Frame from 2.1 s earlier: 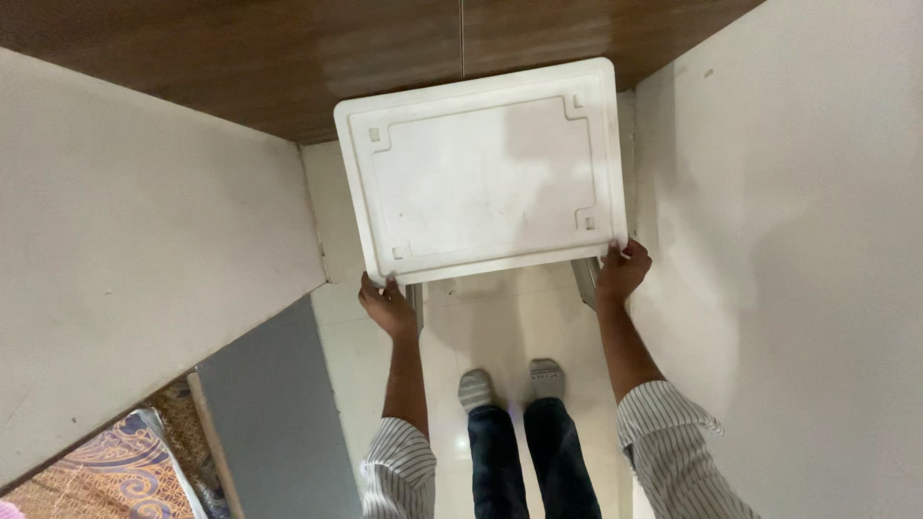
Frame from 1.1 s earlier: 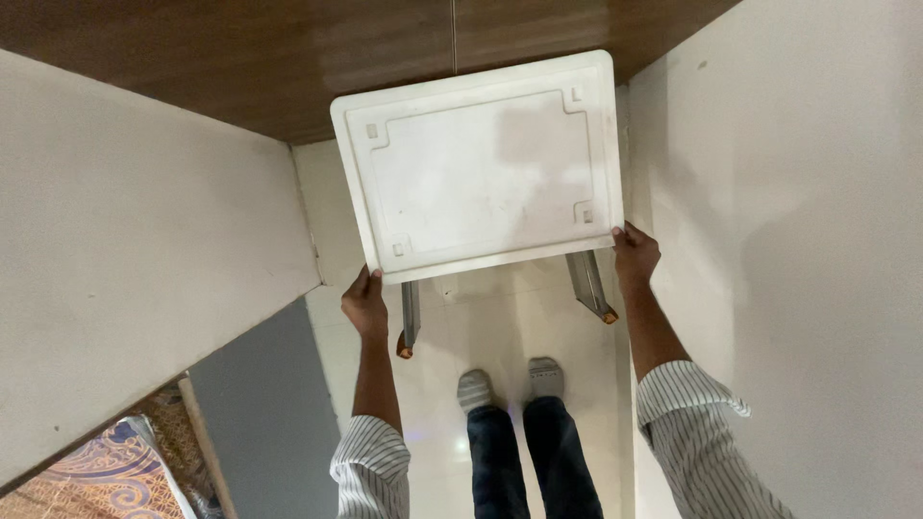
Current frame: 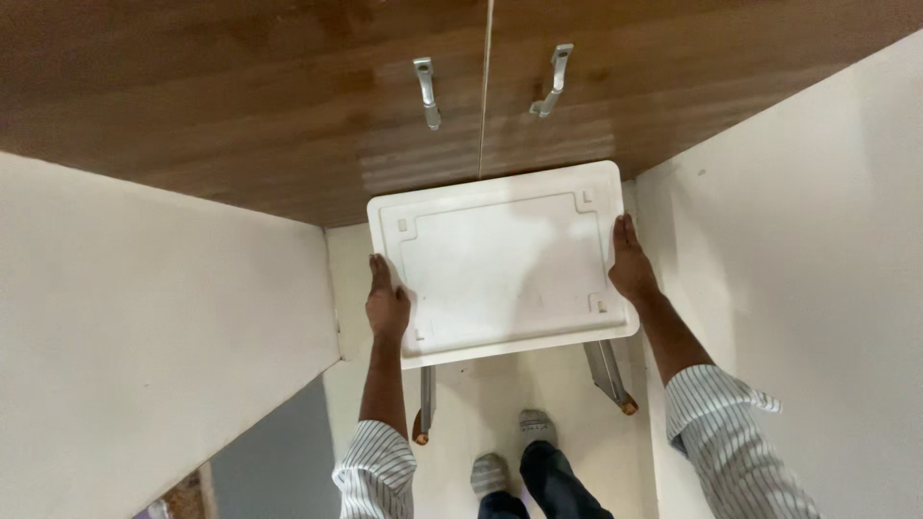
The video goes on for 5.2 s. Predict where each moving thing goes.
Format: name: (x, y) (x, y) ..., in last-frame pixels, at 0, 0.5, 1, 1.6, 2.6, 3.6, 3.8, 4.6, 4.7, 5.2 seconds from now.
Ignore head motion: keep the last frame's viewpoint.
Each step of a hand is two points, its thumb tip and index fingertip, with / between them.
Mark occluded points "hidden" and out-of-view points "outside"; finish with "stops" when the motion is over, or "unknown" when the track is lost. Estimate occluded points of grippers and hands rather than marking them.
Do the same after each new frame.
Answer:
white plastic storage box with flat lid: (500, 264) (505, 260) (500, 254) (541, 285) stops
left hand: (395, 294)/(376, 255) (393, 291)/(382, 244) (408, 282)/(383, 258) (334, 414)/(347, 349) outside outside outside outside outside outside
right hand: (625, 264)/(621, 218) (623, 263)/(623, 217) (621, 251)/(623, 218) (638, 270)/(626, 232) (470, 474)/(443, 413) outside outside outside outside outside

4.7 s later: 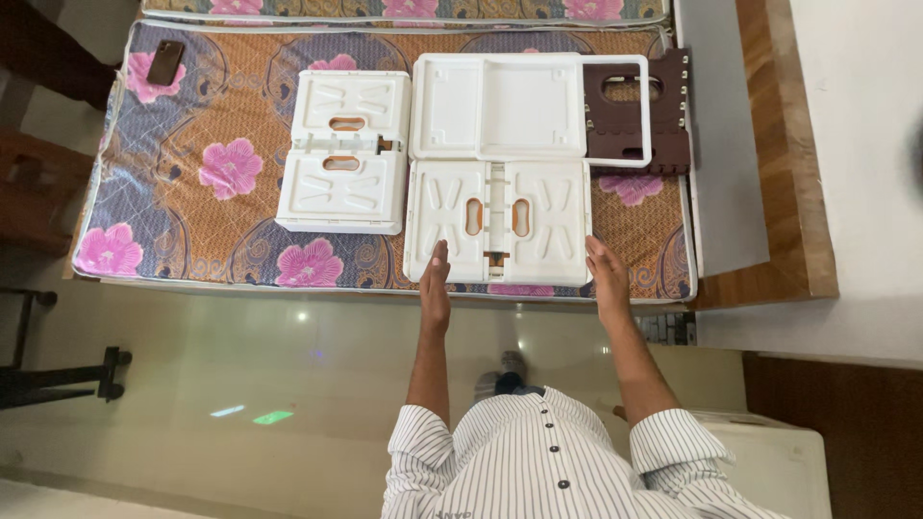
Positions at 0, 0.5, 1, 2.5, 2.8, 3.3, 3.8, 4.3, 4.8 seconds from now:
white folding box with orange handles: (498, 221) (498, 221) (498, 221) (540, 221) (541, 223) (529, 206) (509, 198) (505, 208) (530, 215)
left hand: (433, 260)/(440, 241) (428, 220)/(431, 210) (454, 225)/(462, 222) (465, 244)/(455, 248) (466, 246)/(461, 247) (445, 259)/(441, 259) (417, 269)/(411, 265) (406, 273)/(402, 270) (419, 285)/(410, 274)
right hand: (598, 248)/(590, 237) (585, 212)/(580, 208) (584, 223)/(577, 221) (597, 249)/(598, 254) (599, 256)/(603, 261) (596, 253)/(598, 256) (581, 255)/(585, 252) (571, 275)/(576, 271) (593, 301)/(597, 294)

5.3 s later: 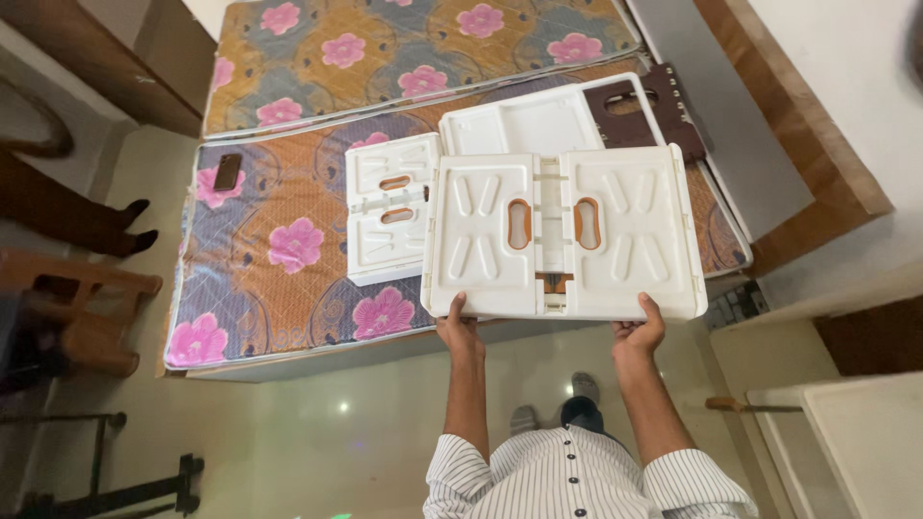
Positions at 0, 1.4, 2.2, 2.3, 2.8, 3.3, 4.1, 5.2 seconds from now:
white folding box with orange handles: (555, 231) (747, 324) (908, 454) (920, 467) outside outside (905, 452) (889, 449)
left hand: (463, 296)/(450, 290) (622, 342)/(606, 329) (768, 426)/(740, 404) (778, 432)/(748, 408) (825, 451)/(800, 431) (834, 441)/(811, 423) (820, 401)/(810, 392) (821, 403)/(810, 384)
right hand: (644, 298)/(641, 296) (815, 438)/(805, 430) outside outside outside outside outside outside

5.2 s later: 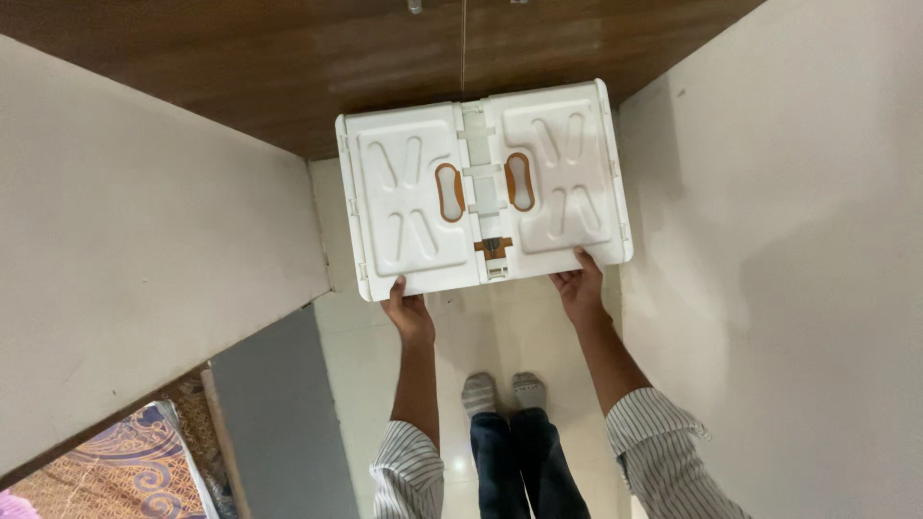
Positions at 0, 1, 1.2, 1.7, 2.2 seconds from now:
left hand: (403, 280)/(386, 264) (402, 268)/(394, 270) (393, 268)/(381, 269) (382, 273)/(375, 266) (383, 274)/(373, 268)
right hand: (579, 250)/(572, 246) (570, 246)/(564, 252) (574, 248)/(567, 253) (595, 242)/(598, 240) (599, 243)/(600, 238)

